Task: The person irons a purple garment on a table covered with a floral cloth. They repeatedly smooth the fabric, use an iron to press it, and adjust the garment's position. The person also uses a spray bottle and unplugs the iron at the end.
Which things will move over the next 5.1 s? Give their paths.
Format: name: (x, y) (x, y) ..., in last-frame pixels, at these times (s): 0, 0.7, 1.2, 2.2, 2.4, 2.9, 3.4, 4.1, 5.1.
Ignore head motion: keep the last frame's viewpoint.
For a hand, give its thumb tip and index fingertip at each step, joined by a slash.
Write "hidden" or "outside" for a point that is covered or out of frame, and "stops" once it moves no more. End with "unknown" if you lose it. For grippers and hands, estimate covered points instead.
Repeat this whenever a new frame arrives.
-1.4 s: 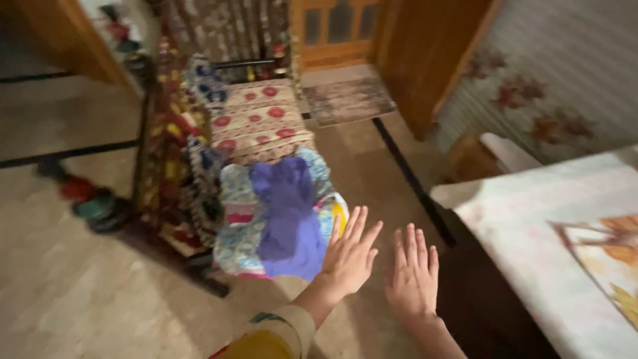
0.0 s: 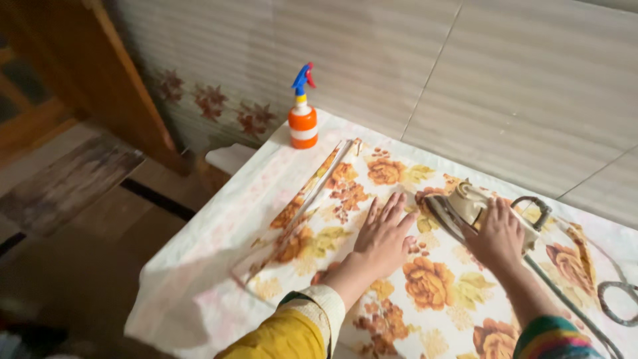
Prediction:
cream and steel clothes iron: (473, 214) (458, 240) (450, 215) (508, 258) (509, 261) (512, 262) stops
left hand: (413, 238)/(415, 210) (401, 210)/(404, 189) (400, 217)/(402, 197) (481, 310)/(473, 295) (490, 327)/(483, 308) (496, 352)/(489, 328) outside/(508, 339) outside/(583, 357) outside
right hand: (463, 227)/(495, 197) (468, 226)/(474, 221) (468, 202)/(473, 204) (518, 276)/(525, 272) (518, 277)/(524, 271) (539, 289)/(571, 274) (535, 331)/(549, 294) (540, 331)/(546, 292) outside

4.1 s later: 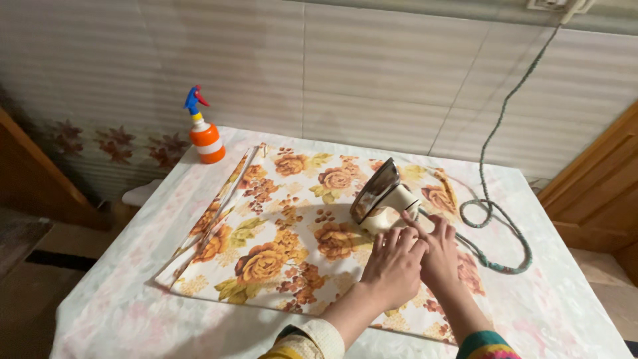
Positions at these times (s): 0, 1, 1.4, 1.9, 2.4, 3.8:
white power plug on green cord: (573, 9) (573, 9) (573, 9) (573, 9) (573, 9) (551, 21)
left hand: (415, 265)/(421, 245) (561, 92)/(555, 61) (530, 67)/(522, 23) (500, 65)/(494, 22) (505, 49)/(507, 2) (510, 67)/(517, 24)
right hand: (407, 244)/(403, 213) (559, 79)/(582, 48) (548, 41)/(571, 1) (520, 28)/outside (516, 22)/outside (541, 29)/(552, 28)

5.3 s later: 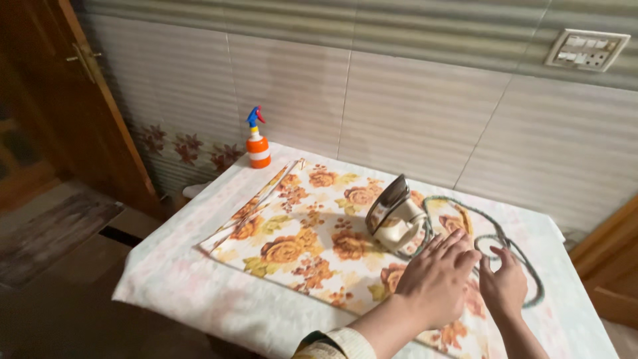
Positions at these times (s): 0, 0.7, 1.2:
left hand: (468, 288)/(473, 249) (381, 337)/(375, 287) outside/(297, 350)
right hand: (482, 257)/(492, 249) (386, 339)/(406, 299) outside/(357, 333)

